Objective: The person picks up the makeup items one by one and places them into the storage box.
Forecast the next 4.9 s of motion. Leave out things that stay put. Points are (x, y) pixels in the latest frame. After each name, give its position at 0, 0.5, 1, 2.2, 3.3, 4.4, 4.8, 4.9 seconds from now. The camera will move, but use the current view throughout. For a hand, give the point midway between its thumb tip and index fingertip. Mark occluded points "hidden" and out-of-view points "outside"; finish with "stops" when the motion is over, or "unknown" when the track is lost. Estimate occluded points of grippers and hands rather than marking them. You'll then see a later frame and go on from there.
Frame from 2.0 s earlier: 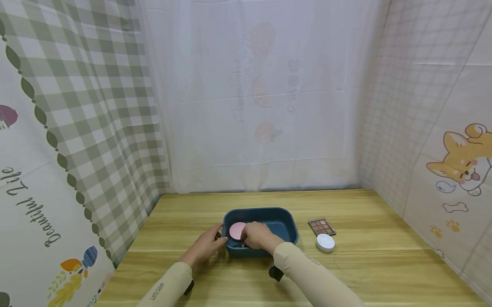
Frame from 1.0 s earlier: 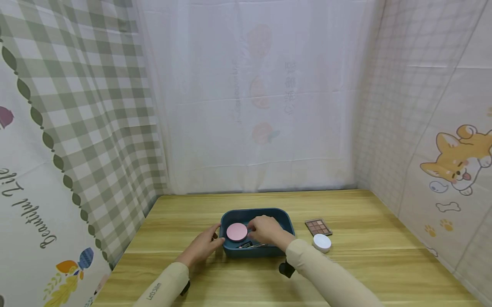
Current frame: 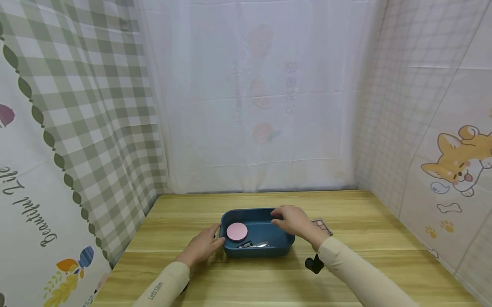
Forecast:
small round white jar: (322, 243) (322, 243) (322, 243) (321, 241) (319, 240) (306, 225) (299, 221) (298, 220)
right hand: (277, 221) (299, 222) (315, 231) (323, 242) (322, 241) (308, 229) (303, 225) (302, 224)

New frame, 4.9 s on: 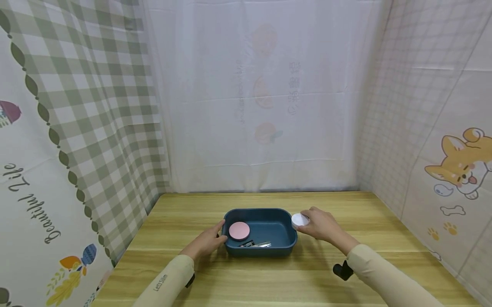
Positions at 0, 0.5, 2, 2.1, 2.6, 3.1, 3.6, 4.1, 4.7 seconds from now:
small round white jar: (301, 221) (292, 218) (267, 225) (266, 226) (262, 230) stops
right hand: (304, 224) (295, 220) (271, 229) (271, 230) (267, 234) (262, 233) (263, 230) (266, 221) (291, 202)

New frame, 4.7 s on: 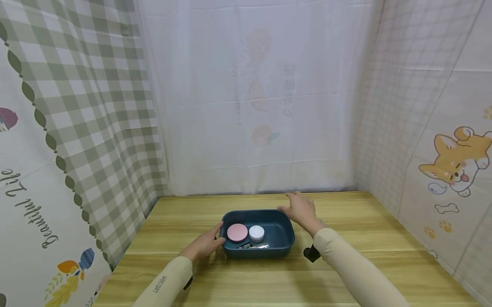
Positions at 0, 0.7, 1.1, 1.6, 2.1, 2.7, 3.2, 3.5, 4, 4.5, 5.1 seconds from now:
eyeshadow palette: (318, 229) (318, 229) (318, 229) (315, 227) (315, 227) (313, 226) (308, 218) (305, 213) (299, 206) (289, 206) (278, 214)
right hand: (288, 203) (320, 221) (321, 230) (323, 233) (325, 234) (324, 233) (319, 226) (316, 223) (309, 216) (298, 215) (287, 218)

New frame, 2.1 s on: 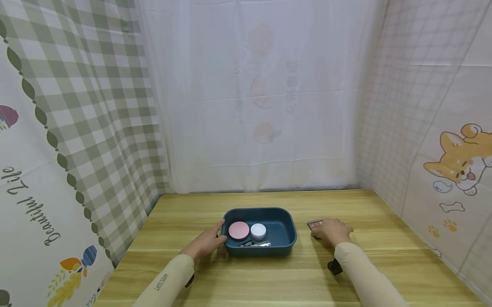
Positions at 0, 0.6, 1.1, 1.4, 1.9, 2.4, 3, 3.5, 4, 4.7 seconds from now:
eyeshadow palette: (317, 226) (316, 225) (310, 216) (307, 212) (301, 205) (291, 205) (280, 213) (278, 217) (277, 222) hidden
right hand: (327, 232) (326, 232) (321, 225) (318, 221) (312, 215) (300, 213) (289, 216) (287, 222) (287, 226) unknown

